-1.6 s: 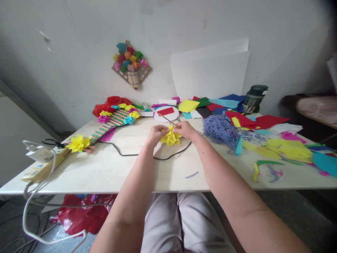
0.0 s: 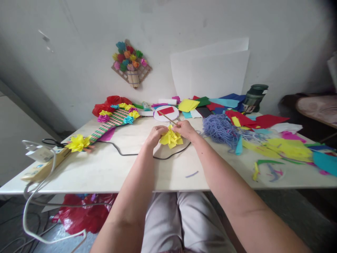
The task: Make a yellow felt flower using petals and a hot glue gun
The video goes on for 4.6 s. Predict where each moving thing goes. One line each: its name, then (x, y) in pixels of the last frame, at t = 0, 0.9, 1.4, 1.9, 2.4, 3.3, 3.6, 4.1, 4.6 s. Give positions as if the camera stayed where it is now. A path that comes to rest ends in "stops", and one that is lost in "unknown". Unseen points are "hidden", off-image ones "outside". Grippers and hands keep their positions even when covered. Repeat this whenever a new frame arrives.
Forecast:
thin wooden stick: (168, 119) (168, 120) (167, 121) (170, 124) (170, 125) (170, 126) hidden hidden hidden

